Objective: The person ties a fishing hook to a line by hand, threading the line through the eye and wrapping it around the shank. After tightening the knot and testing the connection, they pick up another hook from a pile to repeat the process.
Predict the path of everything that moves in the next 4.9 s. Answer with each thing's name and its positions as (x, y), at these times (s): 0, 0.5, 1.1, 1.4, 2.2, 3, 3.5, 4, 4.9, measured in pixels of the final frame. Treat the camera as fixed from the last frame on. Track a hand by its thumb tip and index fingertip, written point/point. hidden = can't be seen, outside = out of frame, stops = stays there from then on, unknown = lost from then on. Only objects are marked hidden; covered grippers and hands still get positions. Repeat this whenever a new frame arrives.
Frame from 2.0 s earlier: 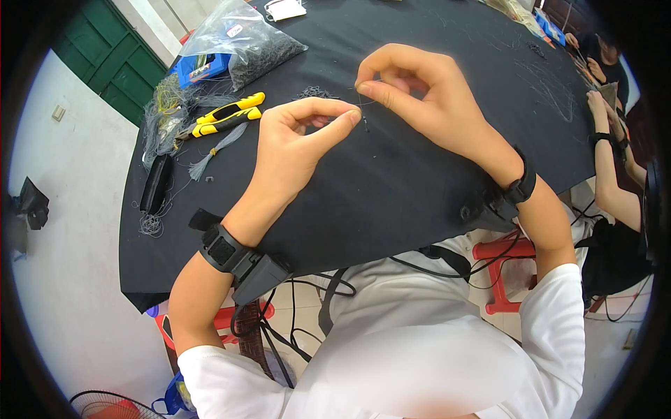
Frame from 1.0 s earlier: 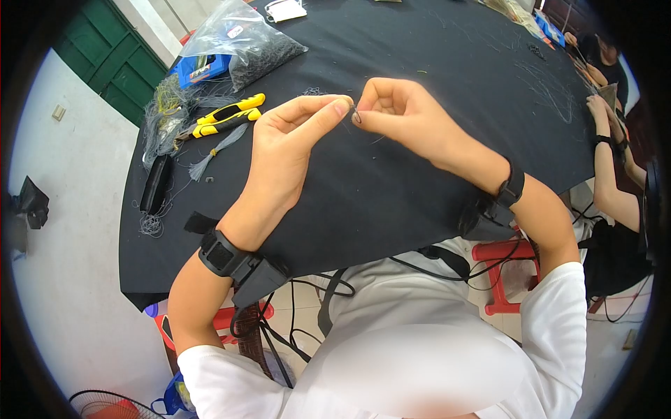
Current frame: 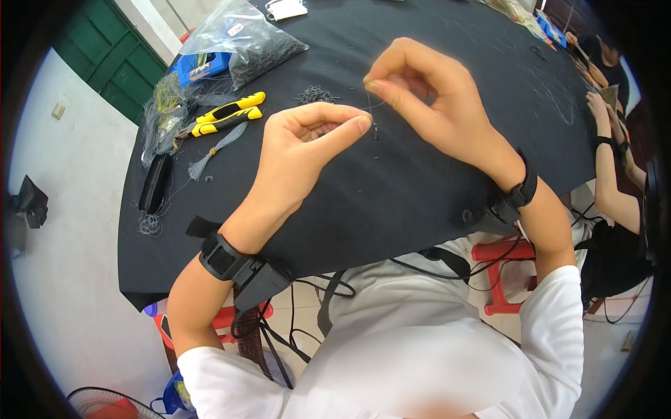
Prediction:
thin gray fishing line: (370, 105) (363, 99) (348, 121) (368, 106) (357, 106) (365, 104) (370, 101) (347, 108) (366, 96)
small metal fishing hook: (375, 131) (362, 117) (370, 124) (374, 128) (356, 111) (371, 122) (376, 128) (347, 102) (378, 125)
left hand: (359, 126)/(364, 116) (344, 110)/(350, 99) (342, 110)/(352, 106) (360, 124)/(364, 113) (336, 104)/(344, 94) (355, 121)/(360, 113) (358, 125)/(365, 115) (327, 99)/(339, 94) (358, 122)/(366, 112)
right hand: (380, 88)/(383, 84) (376, 94)/(381, 94) (360, 148)/(362, 139) (380, 97)/(379, 88) (372, 120)/(379, 114) (381, 95)/(384, 86) (380, 89)/(386, 84) (362, 130)/(366, 123) (377, 86)/(383, 80)

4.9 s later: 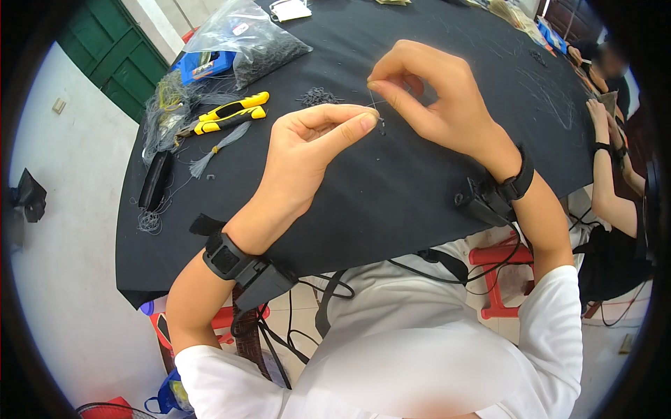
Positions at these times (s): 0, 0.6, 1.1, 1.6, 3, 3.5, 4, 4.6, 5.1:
thin gray fishing line: (372, 98) (348, 112) (371, 105) (368, 105) (330, 165) (352, 112) (358, 116) (323, 101) (297, 94)
small metal fishing hook: (383, 127) (350, 106) (382, 125) (370, 116) (348, 104) (353, 111) (360, 119) hidden hidden
left hand: (364, 123)/(371, 114) (336, 100)/(345, 96) (364, 121)/(371, 111) (350, 109)/(359, 100) (331, 90)/(343, 85) (342, 96)/(345, 87) (346, 113)/(340, 100) (281, 78)/(278, 69) (228, 63)/(225, 59)
right hand: (384, 89)/(389, 83) (362, 135)/(366, 127) (377, 95)/(380, 88) (381, 99)/(385, 93) (350, 205)/(353, 197) (354, 130)/(372, 128) (368, 130)/(384, 136) (368, 138)/(385, 143) (373, 143)/(393, 148)

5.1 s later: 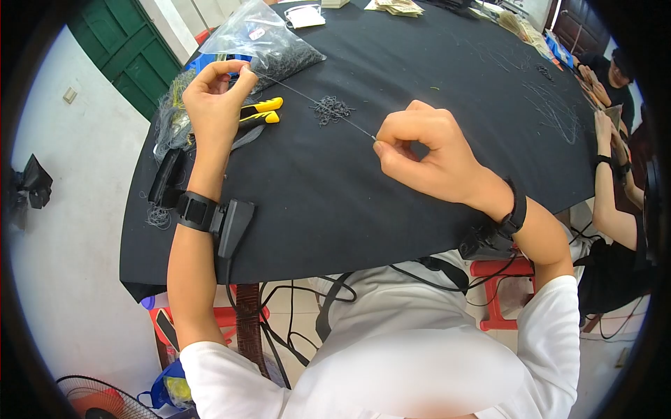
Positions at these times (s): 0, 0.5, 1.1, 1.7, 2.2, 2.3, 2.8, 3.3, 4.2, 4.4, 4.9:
thin gray fishing line: (313, 102) (297, 104) (286, 111) (347, 144) (360, 141) (360, 139) (365, 134) (370, 124) (366, 121) (376, 125) (376, 126)
left hand: (247, 68)/(244, 63) (215, 72)/(210, 74) (204, 77)/(198, 81) (309, 79)/(312, 71) (356, 123)/(361, 111) (355, 122)/(359, 111) (356, 123)/(358, 112) (360, 129)/(366, 108) (357, 133)/(364, 115) (356, 133)/(363, 116) (354, 128)/(361, 116)
right hand: (383, 151)/(401, 157) (384, 155)/(402, 161) (381, 164)/(399, 165) (365, 152)/(370, 150) (376, 134)/(375, 130) (377, 134)/(378, 130) (378, 130)/(378, 122) (381, 132)/(382, 126) (388, 130)/(389, 125) (386, 132)/(392, 129) (385, 138)/(393, 132)

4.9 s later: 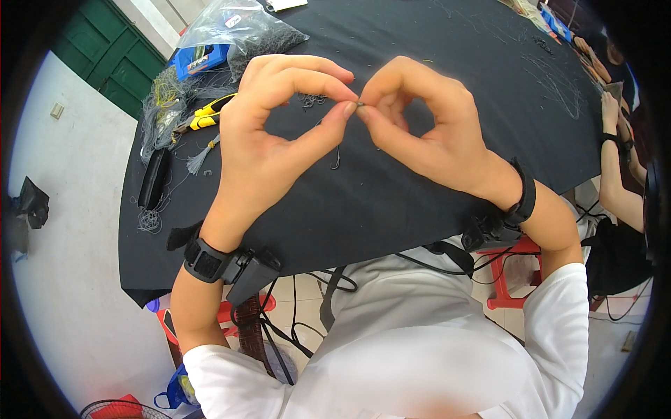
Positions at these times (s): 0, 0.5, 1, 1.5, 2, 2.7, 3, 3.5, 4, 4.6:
thin gray fishing line: (358, 105) (325, 119) (324, 120) (324, 119) (325, 119) (326, 119) (326, 119) (325, 118) (326, 119) (341, 128)
left hand: (333, 109)/(339, 95) (337, 115)/(342, 101) (331, 117)/(342, 103) (329, 115)/(343, 101) (333, 115)/(344, 102) (334, 115)/(344, 101) (331, 112)/(338, 98) (323, 113)/(334, 103) (329, 116)/(336, 103) (321, 100)/(319, 89)
right hand: (369, 117)/(378, 110) (375, 107)/(372, 105) (370, 110)/(368, 112) (372, 106)/(364, 112) (371, 108)/(366, 113) (367, 104)/(365, 112) (366, 105)/(361, 110) (366, 117)/(373, 116) (370, 120)/(376, 121) (362, 120)/(377, 116)

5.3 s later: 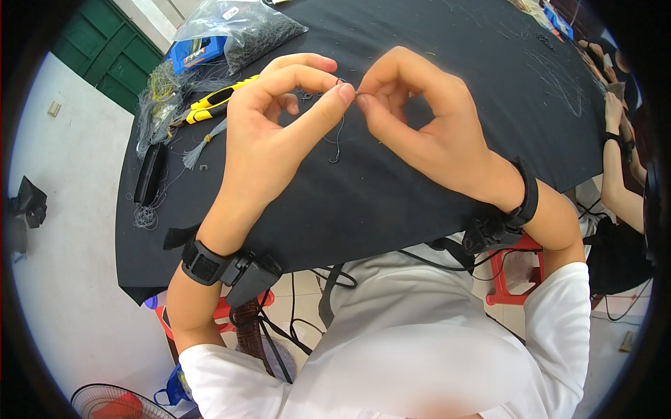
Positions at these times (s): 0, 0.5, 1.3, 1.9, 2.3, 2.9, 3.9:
thin gray fishing line: (343, 118) (341, 113) (354, 25) (544, 28) hidden hidden hidden
small metal fishing hook: (334, 159) (333, 160) (383, 138) hidden hidden hidden hidden
left hand: (343, 99)/(340, 91) (341, 91)/(342, 86) (255, 55)/(271, 54) (333, 85)/(350, 101) (345, 101)/(352, 120) (337, 108)/(349, 123) (352, 124)/(362, 142)
right hand: (368, 107)/(378, 100) (373, 103)/(377, 89) (425, 28)/(427, 23) (551, 2)/(547, 6) outside outside (541, 81)/(542, 76)

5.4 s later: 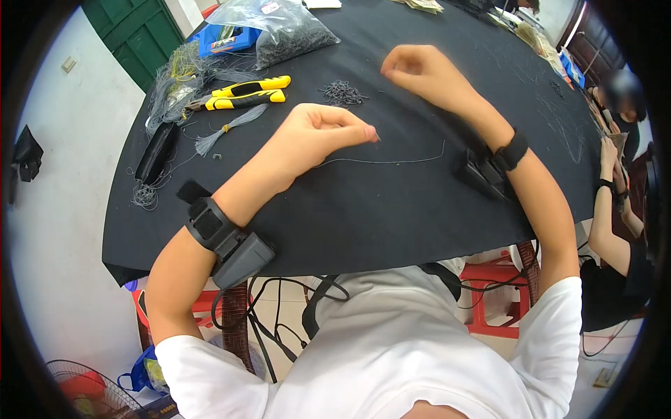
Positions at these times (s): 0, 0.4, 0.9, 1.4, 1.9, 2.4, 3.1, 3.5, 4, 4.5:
small metal fishing hook: hidden hidden (359, 95) (384, 84) (391, 129) (392, 128) (385, 123) (386, 120) stops
left hand: (369, 126)/(371, 137) (372, 139)/(373, 147) (370, 143)/(371, 147) (368, 127)/(367, 134) (369, 113)/(370, 119) (378, 122)/(382, 126) (377, 121)/(379, 124) (375, 122)/(377, 125) (371, 116)/(373, 120) (370, 114)/(372, 118)
right hand: (388, 77)/(387, 74) (375, 96)/(372, 93) (369, 93)/(370, 88) (393, 86)/(391, 87) (404, 130)/(395, 134) (401, 130)/(396, 135) (395, 130)/(390, 128) (395, 125)/(396, 129) (391, 133)/(392, 134) (391, 130)/(387, 128)

